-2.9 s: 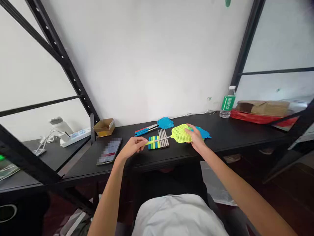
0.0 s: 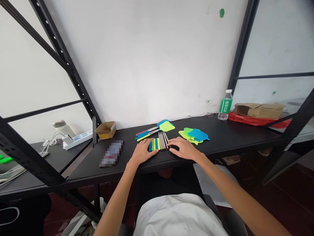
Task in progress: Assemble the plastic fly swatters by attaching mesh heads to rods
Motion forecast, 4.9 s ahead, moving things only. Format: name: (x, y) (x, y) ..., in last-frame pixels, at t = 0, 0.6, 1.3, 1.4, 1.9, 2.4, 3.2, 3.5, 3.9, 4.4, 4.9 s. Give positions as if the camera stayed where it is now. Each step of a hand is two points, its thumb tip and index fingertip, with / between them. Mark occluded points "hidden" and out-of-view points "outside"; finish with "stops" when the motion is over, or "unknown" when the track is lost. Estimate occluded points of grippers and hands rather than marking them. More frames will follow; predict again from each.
silver metal rod: (167, 140) (169, 139) (171, 140) (172, 139) (178, 131) (177, 131) (179, 127) (185, 126) (187, 129) (187, 131) (187, 133)
left hand: (158, 149)/(155, 139) (157, 149)/(155, 139) (157, 150)/(153, 143) (157, 150)/(153, 143) (157, 150)/(154, 144) (157, 149)/(154, 144) (157, 149)/(154, 144) (155, 149)/(154, 143) (155, 149)/(155, 142) (152, 148)/(154, 141) (147, 144)/(151, 138)
right hand: (171, 148)/(167, 146) (172, 144)/(175, 146) (176, 143)/(179, 145) (176, 142)/(179, 146) (182, 133)/(181, 138) (183, 133)/(180, 131) (183, 131)/(180, 134) (182, 132)/(181, 133) (180, 134)/(180, 135) (182, 132)/(178, 134) (183, 132)/(179, 136)

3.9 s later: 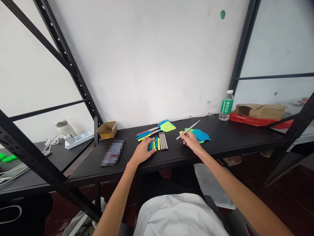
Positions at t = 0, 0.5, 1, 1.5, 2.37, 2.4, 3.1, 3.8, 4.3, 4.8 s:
silver metal rod: (188, 130) (188, 132) (187, 133) (184, 134) (174, 136) (174, 137) (171, 139) stops
left hand: (156, 149)/(155, 142) (152, 148)/(154, 141) (148, 144)/(152, 138) (157, 146)/(156, 149) (157, 146)/(157, 146) (157, 146)/(157, 145) (157, 146)/(156, 145) (157, 145)/(156, 145) (155, 144)/(155, 142) (154, 142)/(154, 142)

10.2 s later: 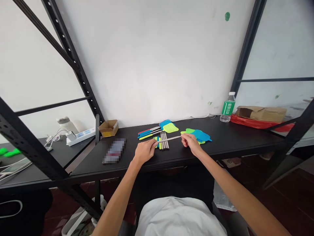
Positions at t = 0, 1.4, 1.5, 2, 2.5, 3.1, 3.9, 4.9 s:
right hand: (181, 135)/(186, 141) (181, 133)/(187, 141) (181, 133)/(186, 141) (181, 133)/(185, 142) (182, 132)/(181, 140) (180, 134)/(180, 136) (181, 133)/(182, 139) (180, 134)/(179, 135)

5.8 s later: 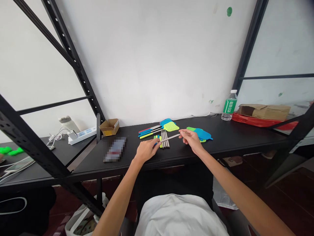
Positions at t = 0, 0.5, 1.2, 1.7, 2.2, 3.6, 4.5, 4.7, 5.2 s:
right hand: (181, 132)/(179, 132) (181, 133)/(179, 133) (181, 132)/(183, 139) (180, 132)/(179, 134) (181, 132)/(183, 138) (180, 134)/(179, 134) (180, 133)/(181, 137) (180, 133)/(179, 133) (179, 134)/(179, 134)

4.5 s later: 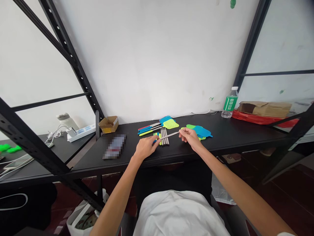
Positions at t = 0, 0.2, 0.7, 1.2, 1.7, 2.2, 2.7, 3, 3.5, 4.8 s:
right hand: (180, 130)/(180, 135) (179, 130)/(178, 130) (179, 131)/(178, 132) (179, 131)/(180, 135) (178, 131)/(182, 137) (179, 130)/(182, 140) (179, 130)/(181, 139) (178, 131)/(181, 137) (179, 131)/(182, 140) (178, 133)/(178, 134)

